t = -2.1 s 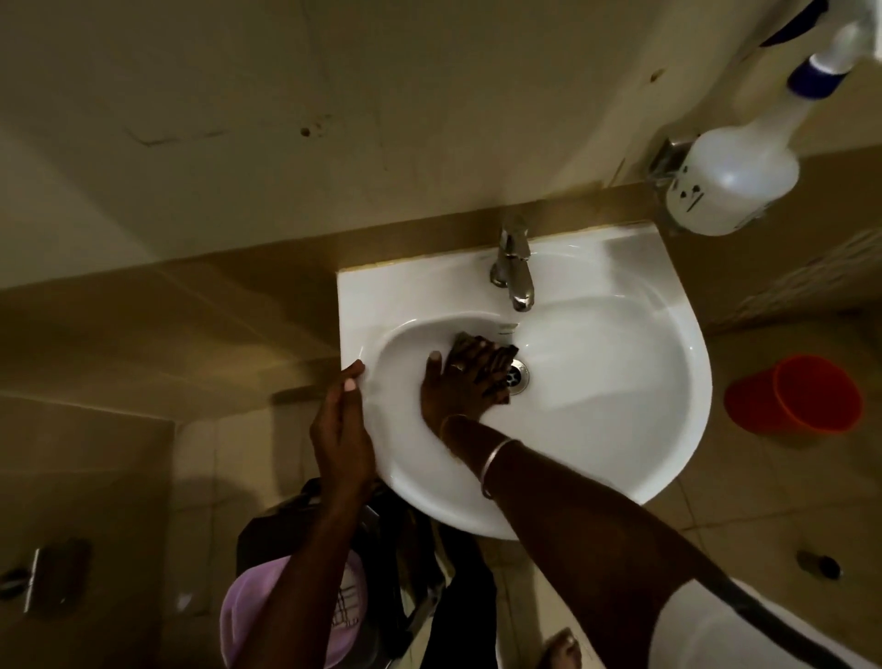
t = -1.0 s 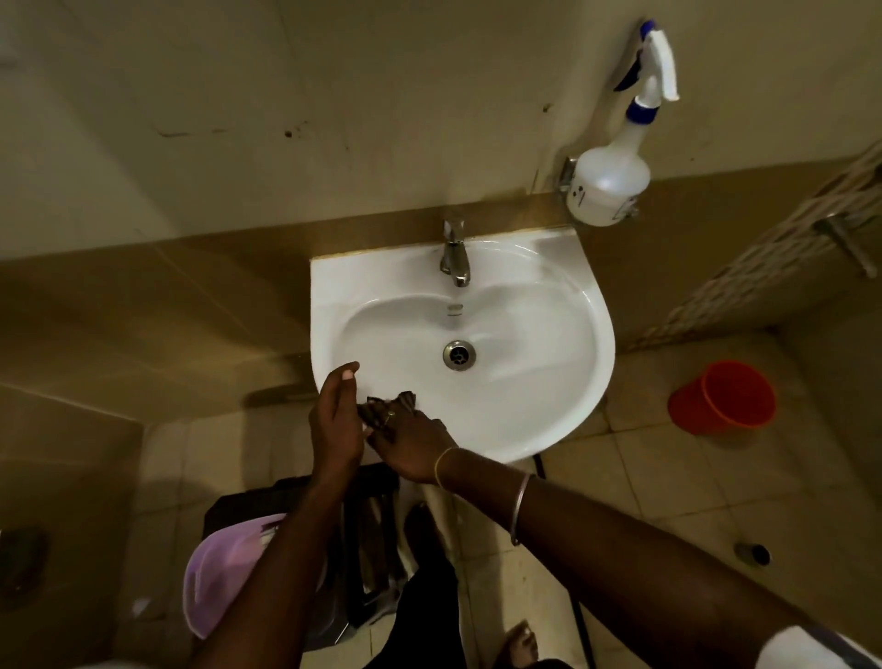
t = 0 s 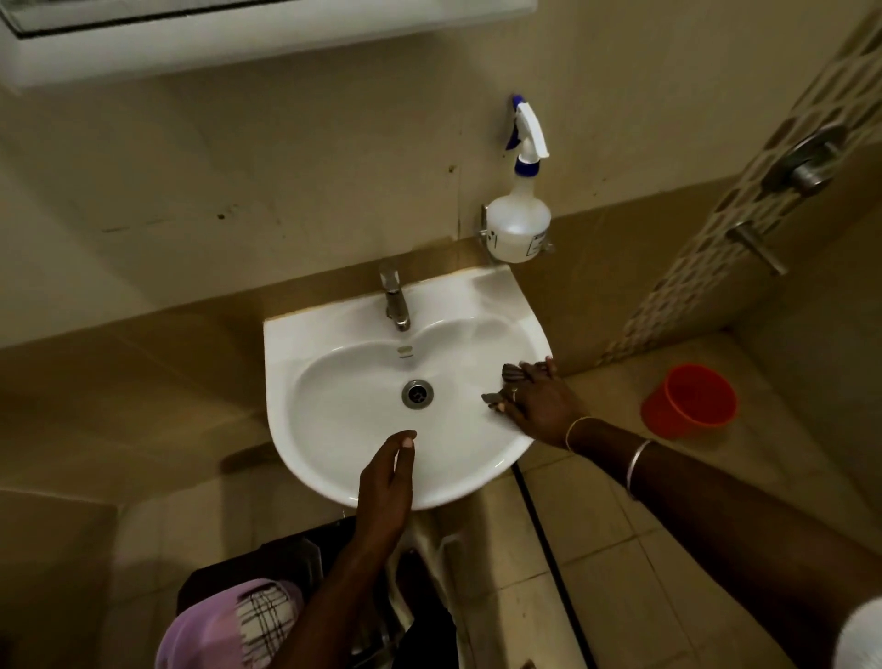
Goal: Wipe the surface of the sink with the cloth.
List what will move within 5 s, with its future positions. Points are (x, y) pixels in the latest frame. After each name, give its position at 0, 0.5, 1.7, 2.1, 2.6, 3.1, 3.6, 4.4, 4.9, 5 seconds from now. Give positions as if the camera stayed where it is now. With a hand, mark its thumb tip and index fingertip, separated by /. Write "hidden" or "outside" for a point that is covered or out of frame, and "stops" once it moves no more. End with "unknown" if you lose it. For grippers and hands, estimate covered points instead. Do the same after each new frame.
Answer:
dark brown checked cloth: (515, 385) (496, 314) (488, 284) (478, 285) (519, 370) (425, 472) (322, 456) (329, 313) (299, 358) (314, 364)
left hand: (406, 442)/(418, 436) (396, 414)/(408, 409) (338, 410)/(351, 401) (341, 414)/(354, 405) (361, 438)/(375, 430) (334, 448)/(348, 437) (264, 445)/(279, 428) (248, 384)/(254, 374) (256, 390)/(261, 375) (258, 390)/(261, 378)
right hand: (502, 403)/(504, 399) (497, 336)/(490, 311) (465, 296)/(469, 285) (465, 311)/(461, 284) (517, 397)/(510, 384) (415, 501)/(413, 482) (294, 517)/(294, 449) (313, 337)/(311, 309) (296, 396)/(275, 367) (324, 394)/(294, 375)

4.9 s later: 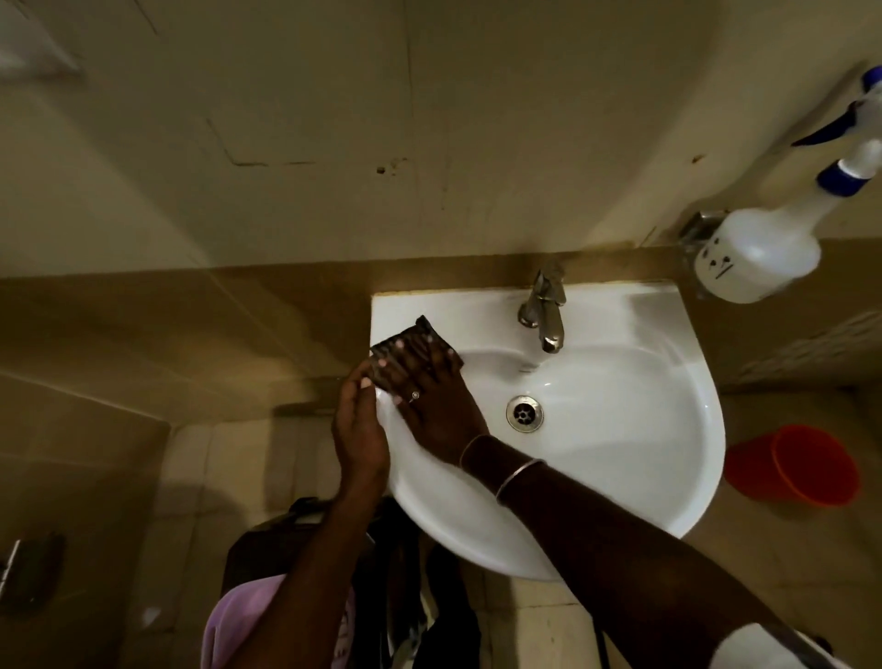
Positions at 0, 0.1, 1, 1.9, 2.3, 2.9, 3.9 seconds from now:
dark brown checked cloth: (413, 350) (427, 359) (591, 371) (438, 405) (592, 397) (489, 492) (444, 440)
left hand: (365, 382)/(370, 364) (367, 383)/(369, 366) (372, 388)/(373, 368) (375, 387)/(376, 366) (377, 389)/(377, 366) (380, 405)/(385, 382) (378, 471)/(390, 451)
right hand: (402, 395)/(385, 356) (430, 396)/(404, 369) (552, 408)/(566, 365) (416, 440)/(408, 396) (562, 441)/(553, 413) (431, 508)/(443, 483) (442, 425)/(447, 420)

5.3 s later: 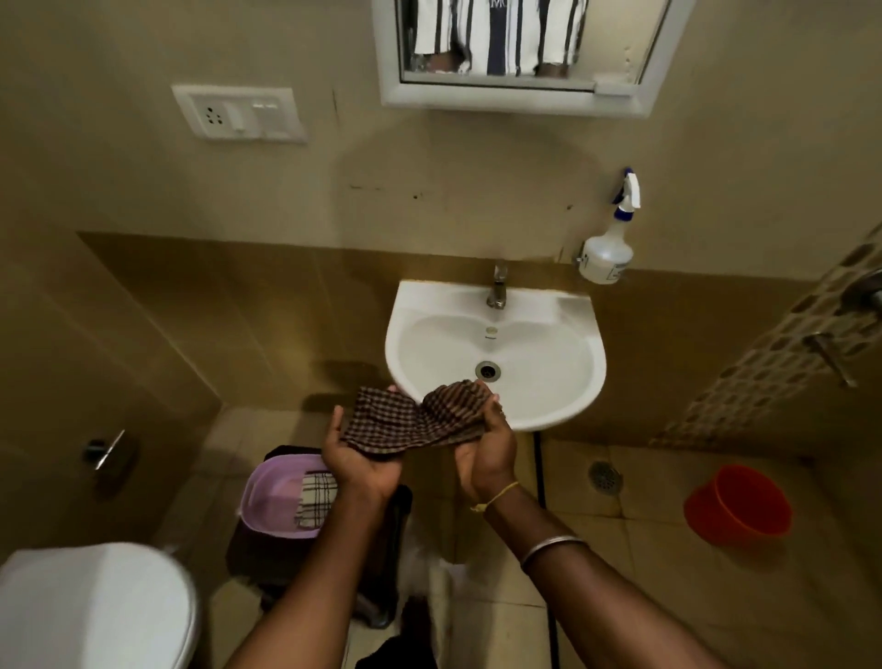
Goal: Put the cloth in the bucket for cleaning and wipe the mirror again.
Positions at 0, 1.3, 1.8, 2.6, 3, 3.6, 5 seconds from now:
dark brown checked cloth: (416, 418) (276, 476) (291, 497) (288, 489) (279, 488) (280, 482) hidden
beige plaid cloth: (317, 499) (317, 499) (317, 499) (311, 484) (309, 477) (306, 470) (474, 315)
left hand: (348, 408)/(378, 395) (262, 474)/(270, 465) (282, 486)/(285, 484) (285, 507)/(296, 492) (296, 508)/(306, 501) (301, 495)/(309, 494) (458, 291)/(465, 291)
right hand: (484, 398)/(468, 383) (286, 477)/(290, 467) (307, 498)/(311, 494) (316, 498)/(325, 473) (317, 478)/(326, 479) (301, 474)/(306, 465) (504, 282)/(502, 289)

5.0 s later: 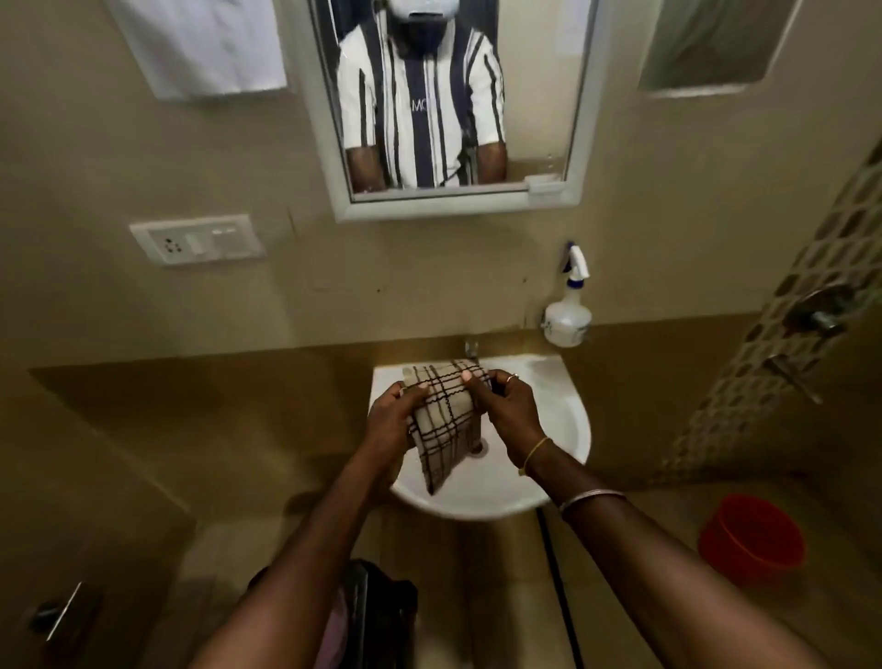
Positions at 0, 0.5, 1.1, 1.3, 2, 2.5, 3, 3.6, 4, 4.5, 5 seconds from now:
beige plaid cloth: (444, 414) (493, 347) (472, 329) (460, 311) (446, 290) (445, 314) (455, 276) (434, 147) outside outside outside
left hand: (424, 391)/(431, 389) (473, 338)/(473, 328) (438, 332)/(436, 316) (425, 309)/(422, 306) (441, 300)/(443, 285) (441, 305)/(439, 306) (441, 268)/(454, 264) (416, 121)/(408, 96) outside outside outside
right hand: (468, 377)/(466, 382) (541, 382)/(514, 399) (543, 329)/(503, 315) (535, 297)/(503, 289) (469, 253)/(448, 261) (473, 275)/(475, 272) (462, 276)/(449, 262) (422, 168)/(433, 137) outside outside outside

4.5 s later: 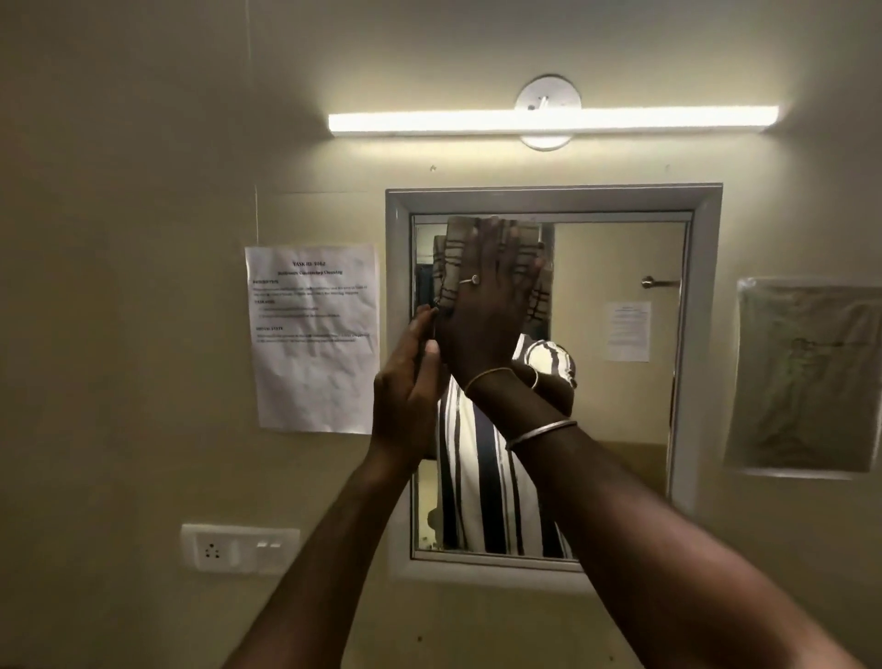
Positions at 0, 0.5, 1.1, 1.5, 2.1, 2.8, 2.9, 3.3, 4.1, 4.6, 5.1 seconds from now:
beige plaid cloth: (493, 273) (460, 256) (596, 263) (657, 277) (490, 291) (592, 335) (616, 339) (629, 367) (475, 375) (625, 410) (546, 430)
left hand: (431, 339)/(426, 307) (417, 360)/(396, 316) (450, 379)/(418, 322) (445, 383)/(420, 328) (423, 367)/(390, 325) (450, 370)/(415, 330) (447, 373)/(411, 329) (438, 379)/(417, 331) (422, 370)/(405, 333) stops
right hand: (446, 291)/(477, 232) (404, 291)/(416, 229) (538, 290)/(556, 232) (597, 281)/(640, 228) (437, 304)/(458, 251) (537, 361)/(550, 308) (563, 360)/(583, 306) (571, 363)/(619, 322) (432, 421)/(428, 369) (570, 427)/(595, 377) (492, 433)/(533, 390)

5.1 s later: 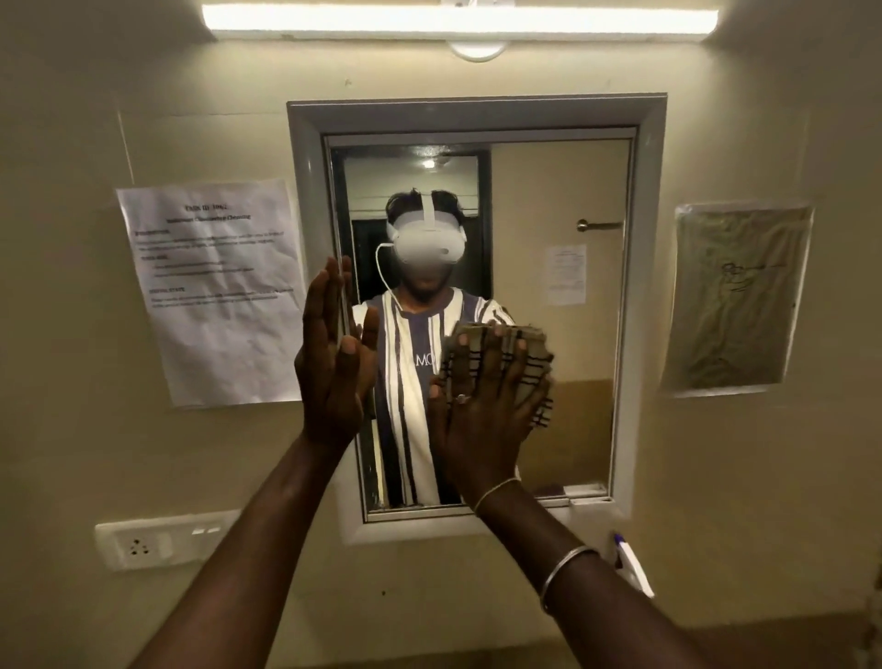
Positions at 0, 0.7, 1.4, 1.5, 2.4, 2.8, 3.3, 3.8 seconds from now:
beige plaid cloth: (496, 372) (498, 401) (513, 453) (474, 459) (522, 487) (452, 503) (372, 498) (357, 337)
left hand: (360, 321)/(330, 281) (373, 323)/(352, 278) (371, 325)/(351, 281) (372, 325)/(350, 284) (368, 328)/(355, 283) (365, 329)/(344, 285) (339, 320)/(324, 280) (286, 260)/(289, 229)
right hand: (439, 382)/(480, 331) (454, 438)/(450, 391) (460, 469)/(490, 420) (420, 483)/(438, 431) (490, 534)/(480, 490) (413, 549)/(408, 499) (341, 554)/(312, 503) (304, 388)/(292, 329)

